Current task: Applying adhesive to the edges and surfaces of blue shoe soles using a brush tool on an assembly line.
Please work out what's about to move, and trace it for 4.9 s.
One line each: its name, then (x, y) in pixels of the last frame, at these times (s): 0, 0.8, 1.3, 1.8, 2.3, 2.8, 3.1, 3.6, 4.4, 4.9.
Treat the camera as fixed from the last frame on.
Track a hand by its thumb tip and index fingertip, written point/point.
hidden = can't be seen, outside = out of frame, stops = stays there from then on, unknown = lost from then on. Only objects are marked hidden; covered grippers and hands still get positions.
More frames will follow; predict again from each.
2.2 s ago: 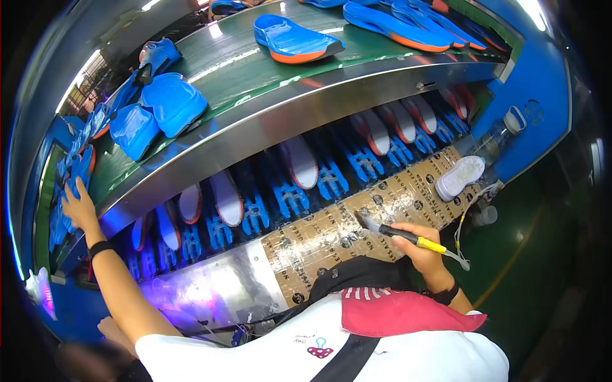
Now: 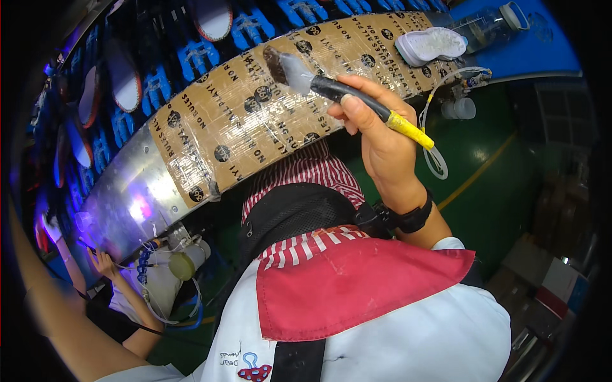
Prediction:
glue brush with black and yellow handle: (346, 95) (375, 117) (342, 163) (341, 191) (327, 149) (305, 141) (277, 160) (237, 222) (246, 256) (255, 281)
blue shoe sole with orange trim: hidden (176, 152) (217, 186) (205, 149) (225, 153) (218, 210) (217, 213) (210, 181) (185, 190) (145, 208)
right hand: (344, 105)/(338, 80) (372, 124)/(364, 99) (334, 172)/(325, 144) (332, 203)/(321, 174) (321, 162)/(311, 131) (301, 152)/(289, 127) (275, 174)/(262, 150) (225, 214)/(207, 209) (240, 262)/(226, 264) (246, 281)/(227, 276)

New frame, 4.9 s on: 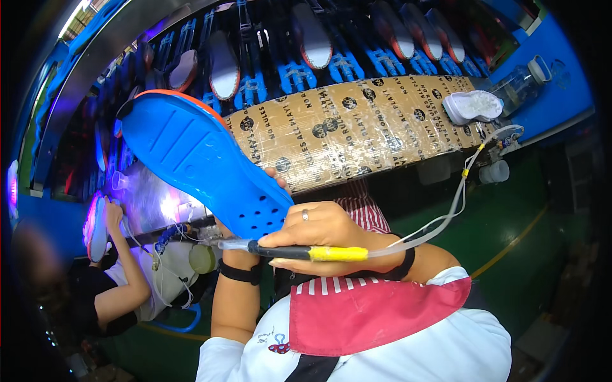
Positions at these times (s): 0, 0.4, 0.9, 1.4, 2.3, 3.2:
glue brush with black and yellow handle: (287, 251) (289, 241) (288, 243) (303, 239) (324, 210) (298, 170)
blue shoe sole with orange trim: (204, 164) (184, 171) (195, 137) (282, 161) (258, 150) (255, 167)
left hand: (210, 198)/(257, 164) (193, 187)/(238, 159) (183, 186)/(240, 151) (252, 165)/(271, 166) (243, 161)/(261, 161) (217, 197)/(259, 164)
right hand: (276, 253)/(264, 232) (278, 255)/(265, 229) (287, 255)/(272, 236) (301, 252)/(287, 239) (320, 223)/(307, 206) (280, 178)/(281, 161)

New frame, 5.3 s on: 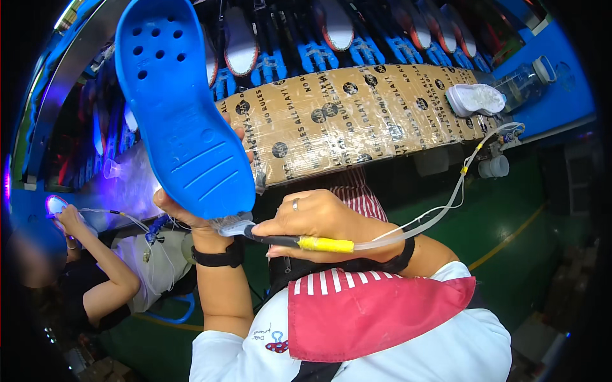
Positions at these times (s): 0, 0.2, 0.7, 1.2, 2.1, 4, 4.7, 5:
glue brush with black and yellow handle: (280, 239) (292, 229) (290, 237) (307, 243) (327, 163) (414, 153) (434, 139) (421, 131)
blue shoe sole with orange trim: (182, 115) (176, 118) (256, 114) (296, 162) (274, 172) outside stops
blue shoe sole with orange trim: hidden hidden hidden hidden hidden outside (241, 64) (308, 114)
left hand: (156, 194)/(197, 118) (146, 200)/(197, 119) (171, 162)/(235, 128) (226, 151)/(259, 145) (219, 181)/(254, 164) unknown
right hand: (275, 247)/(260, 225) (284, 249)/(267, 228) (285, 249)/(273, 237) (302, 252)/(289, 243) (318, 172)/(314, 156) (406, 163)/(404, 144) (427, 144)/(420, 124) (400, 127)/(414, 98)

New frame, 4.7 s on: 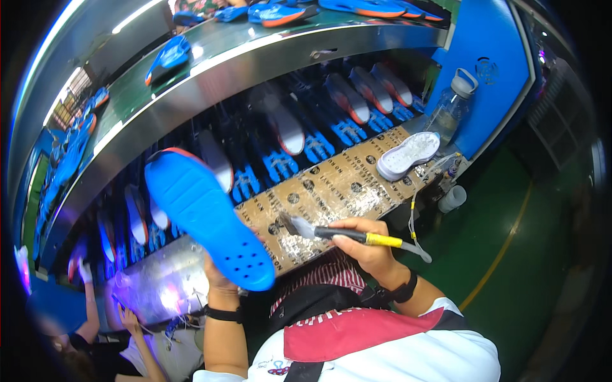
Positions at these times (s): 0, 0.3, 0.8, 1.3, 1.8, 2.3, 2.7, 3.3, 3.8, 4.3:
glue brush with black and yellow handle: (340, 233) (299, 251) (267, 277) (269, 307) (271, 298) (271, 280) (266, 296) (269, 319) (273, 313) (281, 311)
blue shoe sole with orange trim: (208, 218) (260, 236) (245, 246) (207, 242) (192, 246) (206, 243) (199, 245) (171, 253) (230, 229) (270, 260)
left hand: (199, 243)/(239, 219) (255, 267)/(279, 246) (248, 280)/(273, 255) (214, 270)/(250, 247) (204, 267)/(236, 243) (222, 279)/(250, 248) (203, 273)/(244, 248) (185, 264)/(216, 244) (204, 260)/(230, 249) (248, 258)/(262, 269)
right hand: (334, 240)/(328, 226) (290, 250)/(286, 238) (260, 278)/(254, 266) (262, 310)/(251, 298) (266, 306)/(253, 288) (263, 281)/(258, 265) (257, 306)/(247, 290) (265, 332)/(248, 317) (272, 322)/(262, 312) (285, 320)/(273, 315)

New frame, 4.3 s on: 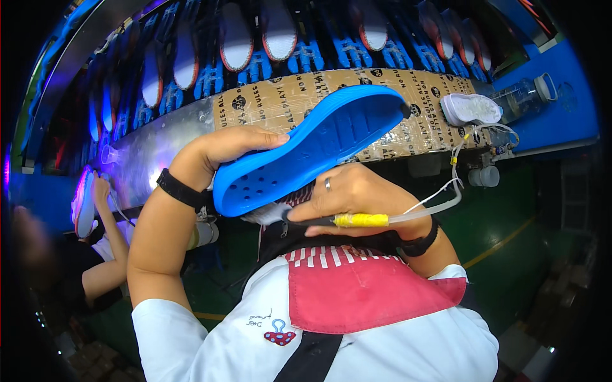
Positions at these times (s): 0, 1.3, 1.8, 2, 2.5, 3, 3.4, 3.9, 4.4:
glue brush with black and yellow handle: (314, 219) (342, 155) (323, 147) (293, 142) (281, 160) (274, 199) (283, 217) (298, 199) (299, 219)
blue shoe sole with orange trim: (311, 148) (255, 147) (260, 144) (255, 126) (249, 96) (239, 83) (210, 89) (198, 79) (257, 93)
left hand: (286, 137)/(293, 157) (203, 167)/(239, 147) (220, 162)/(269, 143) (222, 150)/(258, 124) (220, 155)/(269, 113) (205, 144)/(265, 99) (175, 144)/(236, 88) (155, 154)/(223, 88) (177, 134)/(252, 104)
right hand: (314, 231)/(302, 222) (335, 168)/(330, 145) (310, 156)/(307, 136) (280, 144)/(282, 123) (271, 155)/(272, 130) (262, 201)/(254, 181) (276, 238)/(263, 211) (287, 214)/(279, 186) (296, 236)/(285, 216)

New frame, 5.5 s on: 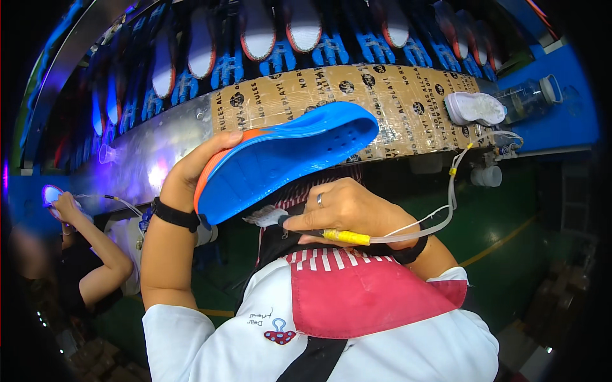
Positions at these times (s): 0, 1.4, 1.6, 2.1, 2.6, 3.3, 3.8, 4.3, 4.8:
glue brush with black and yellow handle: (306, 227) (325, 170) (354, 134) (365, 140) (389, 152) (409, 163) (404, 162) (416, 168) (370, 157)
blue shoe sole with orange trim: (282, 160) (295, 138) (289, 145) (275, 124) hidden hidden hidden hidden hidden
blue shoe sole with orange trim: hidden hidden hidden hidden hidden hidden hidden (200, 22) (260, 147)
left hand: (235, 133)/(260, 135) (232, 134)/(271, 122) (238, 142)/(278, 137) (221, 154)/(274, 142) unknown
right hand: (304, 240)/(292, 229) (313, 181)/(309, 165) (342, 135)/(340, 125) (352, 147)/(351, 129) (382, 153)/(378, 140) (403, 165)/(400, 149) (396, 167)/(394, 152) (411, 173)/(408, 157) (364, 160)/(357, 145)

